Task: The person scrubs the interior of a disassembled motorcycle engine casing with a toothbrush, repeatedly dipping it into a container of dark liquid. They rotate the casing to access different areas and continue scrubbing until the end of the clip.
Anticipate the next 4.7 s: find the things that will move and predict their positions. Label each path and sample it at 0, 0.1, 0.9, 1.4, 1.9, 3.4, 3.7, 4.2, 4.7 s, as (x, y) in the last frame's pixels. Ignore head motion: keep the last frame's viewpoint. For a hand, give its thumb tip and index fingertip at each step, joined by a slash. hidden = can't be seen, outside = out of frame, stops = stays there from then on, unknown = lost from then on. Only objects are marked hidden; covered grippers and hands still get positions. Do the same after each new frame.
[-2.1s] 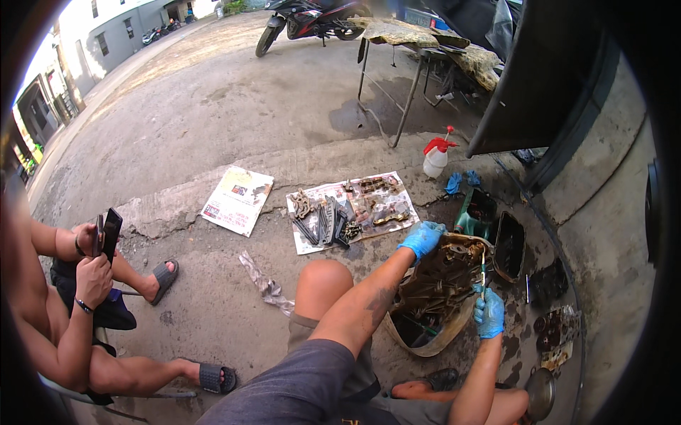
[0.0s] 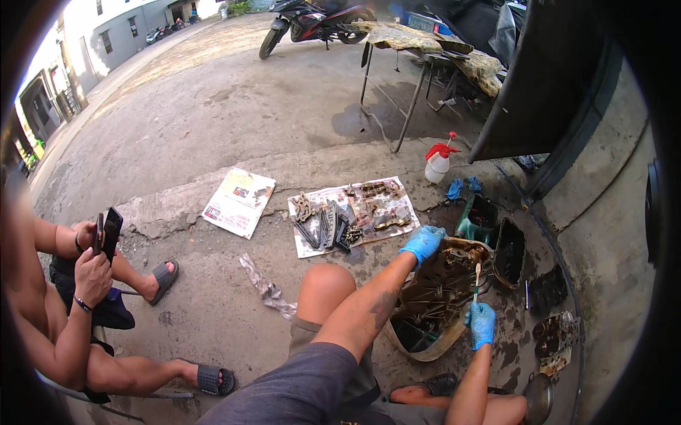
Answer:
green-handled toothbrush: (477, 287) (475, 290) (405, 339) (412, 331) (405, 339) (442, 275) (446, 270) (460, 265) (465, 281)
left hand: (437, 247)/(437, 238) (438, 246)/(438, 237) (440, 229)/(433, 236) (442, 235)/(438, 234) (439, 237)/(438, 234) (438, 224)/(435, 231) (444, 225)/(441, 233) (444, 227)/(439, 239) (461, 238)/(457, 242)
right hand: (476, 299)/(470, 308) (472, 304)/(467, 312) (406, 341)/(409, 342) (417, 338)/(417, 338) (413, 338)/(412, 339) (443, 288)/(441, 289) (448, 284)/(441, 289) (473, 275)/(473, 278) (472, 293)/(474, 298)

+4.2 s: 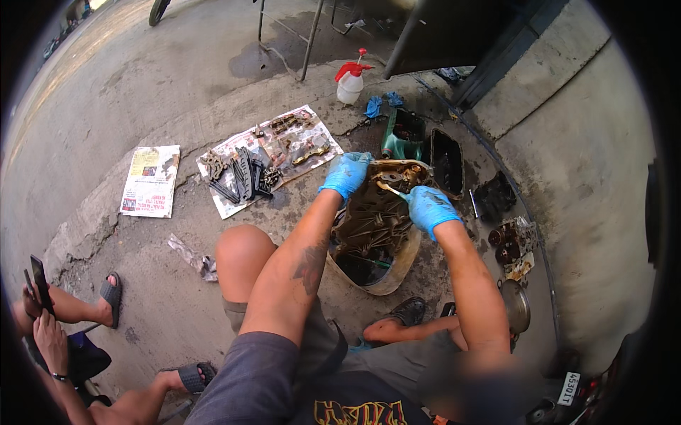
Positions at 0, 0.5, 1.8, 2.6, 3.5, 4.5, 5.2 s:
oily metal engine casing: (379, 210) (390, 213) (397, 209) (381, 203) (392, 206) (387, 208) (377, 199)
green-handled toothbrush: (396, 192) (405, 207) (373, 205) (364, 208) (378, 199) (365, 206) (335, 215)
left hand: (368, 154)/(366, 167) (390, 162)/(387, 167) (372, 164)/(372, 174) (354, 157)/(351, 160) (367, 161)/(365, 170) (361, 160)/(358, 170) (348, 154)/(347, 158)
right hand: (412, 200)/(414, 203) (416, 220)/(419, 225) (370, 207)/(352, 219) (364, 211)/(358, 229) (376, 203)/(369, 218) (368, 204)/(362, 218) (350, 219)/(341, 239)

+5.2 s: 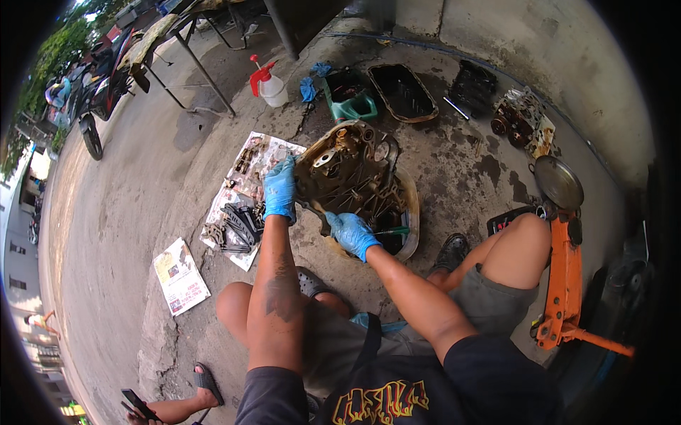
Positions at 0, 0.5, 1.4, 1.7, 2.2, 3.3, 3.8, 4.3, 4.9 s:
green-handled toothbrush: (323, 214) (375, 234) (357, 184) (353, 189) (357, 167) (374, 159) (376, 174) (380, 185) (382, 251)
left hand: (294, 158)/(300, 160) (299, 157)/(302, 159) (293, 161)/(297, 160) (294, 159)/(299, 161) (295, 163)/(298, 159) (301, 160)/(303, 158) (301, 157)/(303, 160) (299, 160)/(305, 159) (308, 151)/(315, 156)
right hand: (337, 209)/(344, 229) (391, 245)/(390, 242) (364, 187)/(365, 189) (363, 188)/(367, 190) (365, 170)/(369, 179) (380, 163)/(390, 170) (382, 173)/(391, 184) (384, 188)/(387, 200) (391, 248)/(394, 246)

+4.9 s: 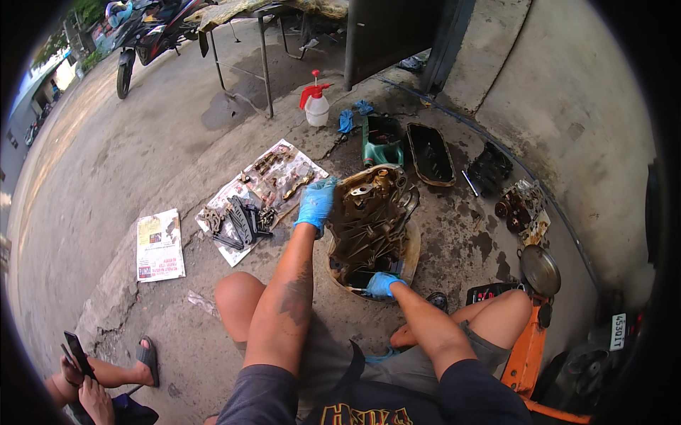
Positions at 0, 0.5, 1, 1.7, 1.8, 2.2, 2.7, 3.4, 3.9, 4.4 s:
oily metal engine casing: (370, 216) (362, 222) (362, 221) (360, 224) (360, 223) (357, 224) (361, 219) stops
green-handled toothbrush: (362, 290) (381, 188) (388, 186) (377, 189) (369, 198) (367, 195) (356, 209) (352, 219) (358, 234) (371, 273)
left hand: (334, 178)/(335, 185) (328, 178)/(330, 186) (332, 180)/(334, 187) (331, 179)/(333, 186) (332, 179)/(333, 186) (331, 179)/(332, 187) (333, 179)/(337, 187) (332, 178)/(336, 187) (328, 179)/(329, 184) (322, 183)/(320, 183)
right hand: (371, 289)/(373, 288) (398, 195)/(393, 192) (403, 184)/(402, 186) (385, 198)/(385, 197) (386, 202)/(385, 200) (382, 202)/(381, 201) (361, 224)/(364, 227) (355, 231)/(354, 233) (364, 243)/(363, 246) (377, 285)/(378, 283)

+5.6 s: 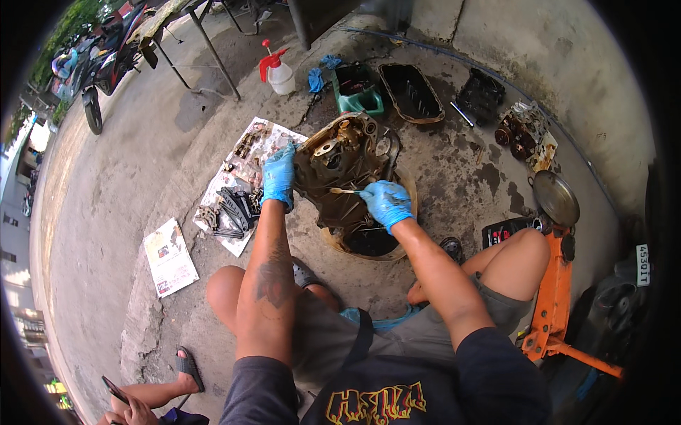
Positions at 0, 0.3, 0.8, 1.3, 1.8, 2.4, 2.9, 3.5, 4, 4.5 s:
green-handled toothbrush: (350, 191) (352, 192) (386, 224) (380, 236) (364, 228) (382, 208) (364, 210) (355, 205) (365, 240) (382, 231)
left hand: (290, 146)/(292, 149) (291, 146)/(294, 146) (293, 153)/(295, 149) (288, 146)/(292, 151) (288, 146)/(290, 149) (287, 146)/(291, 149) (291, 145)/(294, 149) (284, 145)/(287, 148) (280, 147)/(283, 151) (304, 140)/(309, 150)
right hand: (360, 197)/(366, 198) (361, 195)/(369, 198) (397, 221)/(400, 219) (390, 239)/(388, 236) (378, 235)/(378, 237) (385, 220)/(385, 216) (380, 225)/(378, 212) (347, 209)/(344, 202) (371, 246)/(373, 247) (394, 235)/(396, 234)

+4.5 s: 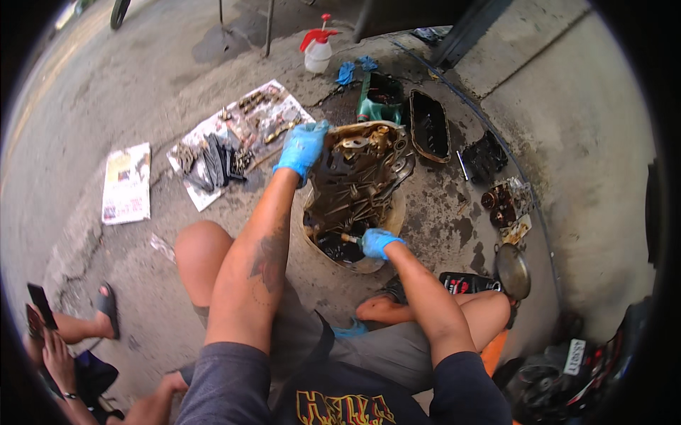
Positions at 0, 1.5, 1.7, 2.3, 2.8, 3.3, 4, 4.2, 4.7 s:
green-handled toothbrush: (355, 240) (393, 181) (392, 171) (396, 169) (388, 185) (386, 189) (386, 210) (384, 207) (339, 185)
right hand: (366, 248)/(368, 248) (398, 176)/(398, 176) (399, 161)/(401, 160) (405, 165)/(405, 166) (396, 176)/(397, 177) (396, 186)/(396, 184) (392, 217)/(396, 217) (395, 211)/(399, 210) (346, 199)/(341, 206)

